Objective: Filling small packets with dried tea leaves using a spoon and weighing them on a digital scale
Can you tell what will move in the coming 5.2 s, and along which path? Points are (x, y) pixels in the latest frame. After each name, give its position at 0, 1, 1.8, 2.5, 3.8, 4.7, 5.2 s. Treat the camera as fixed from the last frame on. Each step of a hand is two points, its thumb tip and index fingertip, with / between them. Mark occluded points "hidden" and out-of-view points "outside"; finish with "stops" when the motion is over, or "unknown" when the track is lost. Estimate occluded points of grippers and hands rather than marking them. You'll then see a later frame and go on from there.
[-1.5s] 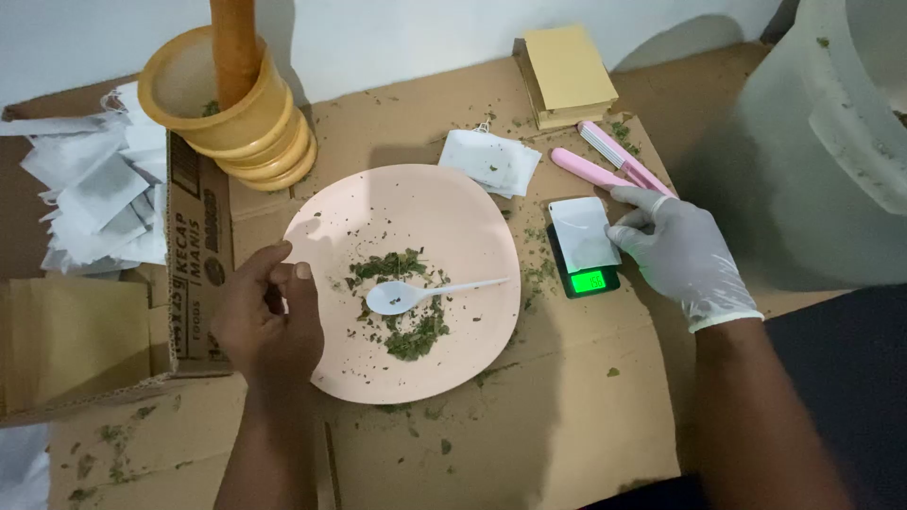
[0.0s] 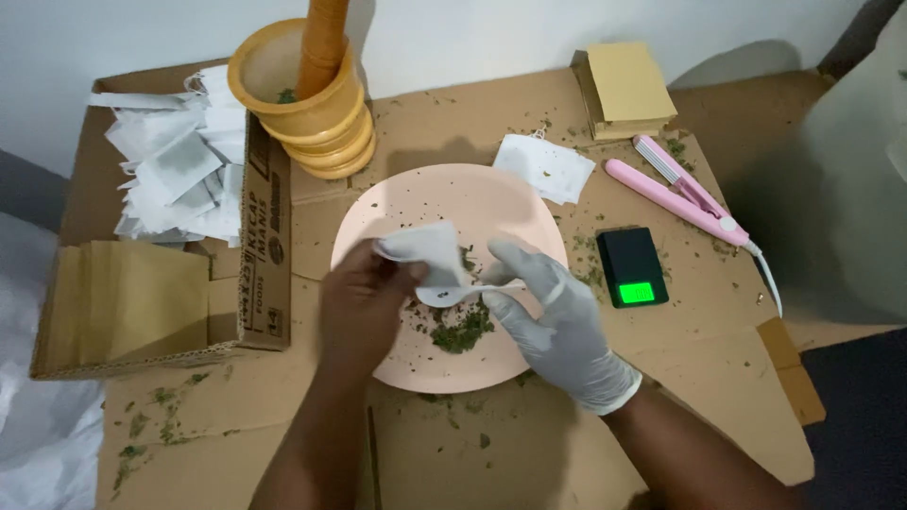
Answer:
white tea bag with string: (429, 254) (409, 245) (473, 269) (644, 230) (635, 242) stops
left hand: (421, 271)/(410, 255) (402, 259)/(390, 241) (473, 301)/(448, 257) (422, 271)/(408, 233) stops
right hand: (485, 292)/(492, 244) (488, 293)/(489, 248) (499, 294)/(510, 231) (669, 243)/(641, 204) (694, 235)/(675, 213) stops

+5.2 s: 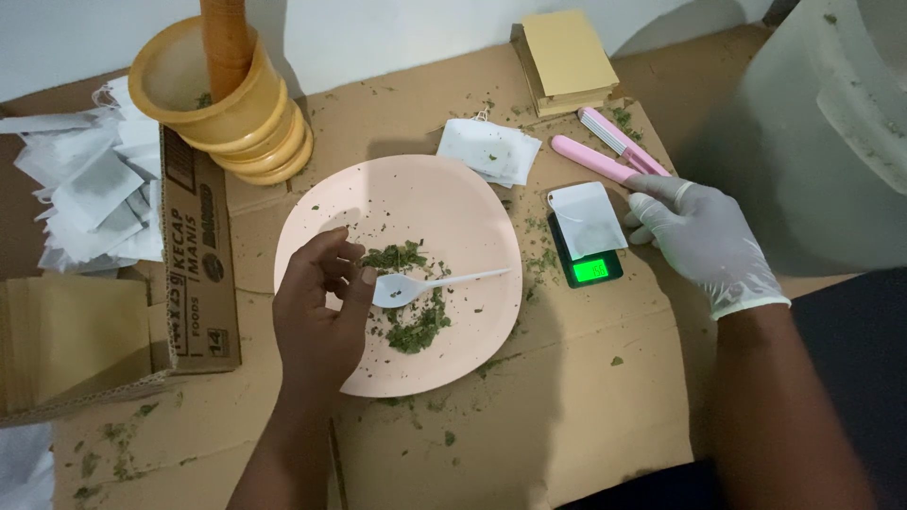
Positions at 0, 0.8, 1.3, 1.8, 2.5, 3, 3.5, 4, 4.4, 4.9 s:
right hand: (640, 201)/(623, 184) (641, 200)/(625, 184) (639, 202)/(623, 188) (639, 200)/(624, 187) (640, 202)/(624, 185) (640, 200)/(625, 185) (641, 200)/(624, 186) (640, 200)/(624, 185) (629, 203)/(622, 180) (611, 220)/(611, 183)

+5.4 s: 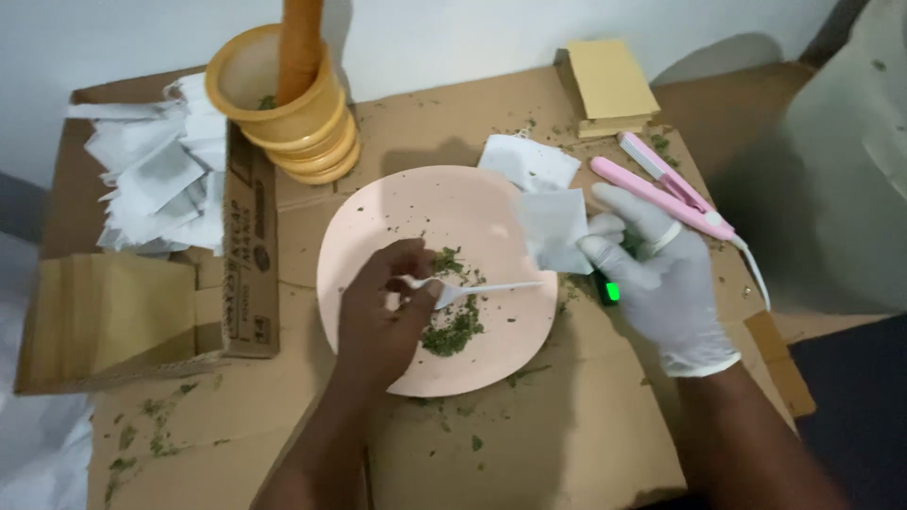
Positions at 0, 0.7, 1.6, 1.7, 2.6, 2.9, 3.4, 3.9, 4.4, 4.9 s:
white tea bag with string: (554, 231) (401, 251) (397, 251) (404, 255) (440, 283) (433, 264) (448, 266) stops
white plastic spoon: (469, 290) (469, 290) (475, 263) (494, 241) (485, 267) (488, 257) (485, 265) (477, 267) stops
left hand: (434, 283)/(428, 250) (389, 258)/(366, 225) (380, 258)/(382, 250) (378, 263)/(385, 254) (417, 278)/(426, 256) (416, 283)/(395, 231) (419, 280)/(415, 253) (423, 284)/(420, 256) (413, 276)/(411, 252) (414, 278)/(412, 257)
right hand: (590, 243)/(597, 192) (475, 277)/(471, 242) (518, 269)/(520, 256) (541, 250)/(546, 235) (526, 269)/(520, 258) (532, 261)/(528, 245) (525, 266)/(525, 253) (514, 273)/(515, 256) (507, 282)/(504, 263) (511, 278)/(507, 263)

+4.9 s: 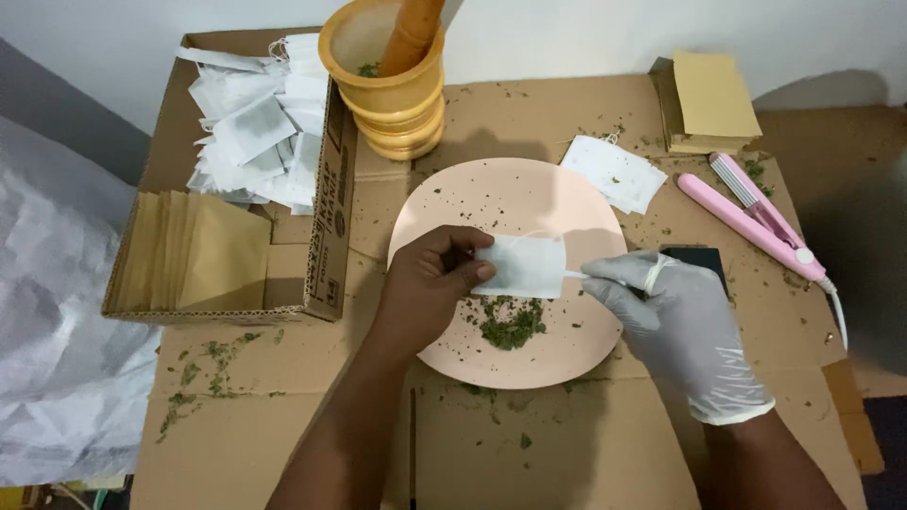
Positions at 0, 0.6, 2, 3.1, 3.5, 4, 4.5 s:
white tea bag with string: (519, 266) (518, 264) (477, 225) (448, 203) (470, 223) (541, 262) (540, 258)
white plastic spoon: (551, 271) (552, 269) (591, 247) (546, 275) (522, 293) hidden hidden
left hand: (488, 268)/(488, 247) (490, 268)/(485, 245) (446, 242)/(430, 217) (454, 236)/(443, 209) (484, 253)/(473, 226) (522, 290)/(524, 269) (520, 283)/(510, 250)
right hand: (589, 284)/(584, 268) (588, 282)/(585, 265) (627, 262)/(616, 246) (580, 286)/(579, 277) (556, 294)/(555, 263) (563, 285)/(567, 265) (564, 279)/(566, 256)

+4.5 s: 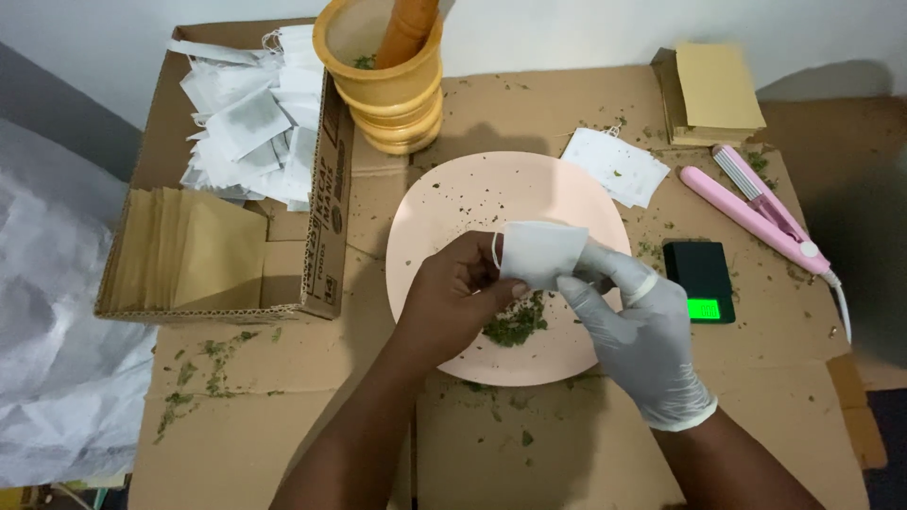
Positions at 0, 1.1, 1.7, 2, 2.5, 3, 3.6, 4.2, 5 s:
white tea bag with string: (541, 254) (531, 273) (520, 287) (517, 288) (526, 286) (524, 286) (524, 262) (498, 246) (501, 246)
left hand: (521, 279)/(510, 245) (515, 271)/(506, 256) (517, 277)/(491, 218) (519, 282)/(502, 227) (486, 259)/(488, 219) (506, 271)/(493, 232) (520, 286)/(507, 237) (498, 273)/(477, 216) (499, 274)/(477, 215)
right hand: (565, 275)/(568, 252) (549, 292)/(553, 267) (530, 295)/(532, 273) (535, 297)/(533, 270) (545, 297)/(548, 268) (541, 296)/(542, 265) (600, 263)/(606, 224) (744, 286)/(698, 232) (757, 305)/(702, 231)

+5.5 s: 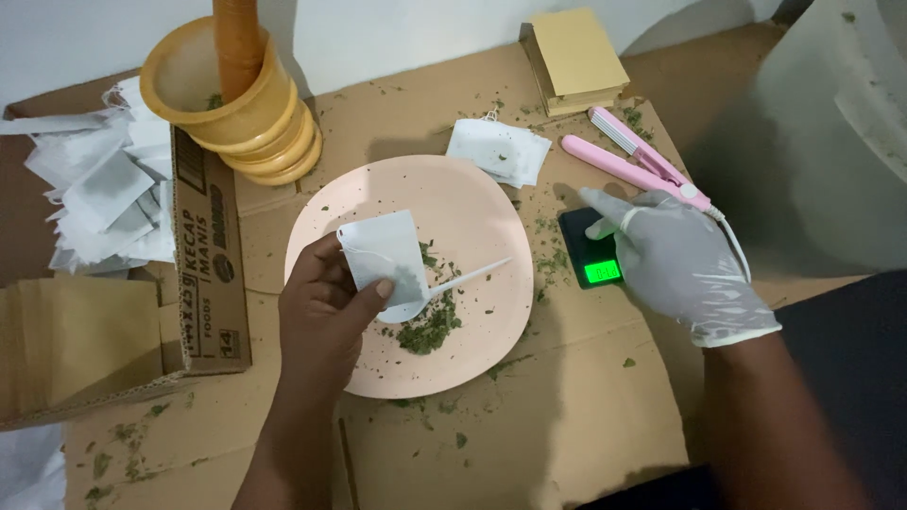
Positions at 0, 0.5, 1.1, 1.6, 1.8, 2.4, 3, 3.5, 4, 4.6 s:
white tea bag with string: (384, 258) (384, 259) (385, 259) (412, 269) (420, 270) (528, 204) (597, 212) (592, 221) stops
left hand: (387, 287)/(357, 234) (387, 288)/(353, 234) (389, 290)/(358, 236) (415, 298)/(388, 245) (422, 300)/(393, 250) (389, 286)/(376, 243) (395, 290)/(382, 246) (390, 292)/(381, 247) (381, 283)/(370, 244) (383, 283)/(369, 245)
right hand: (643, 245)/(588, 190) (734, 150)/(750, 105) (746, 149)/(768, 101) (477, 299)/(484, 229) (457, 303)/(464, 233) (550, 233)/(561, 142) (620, 226)/(611, 162) (654, 216)/(644, 155) (690, 168)/(707, 128) (696, 164)/(710, 127)

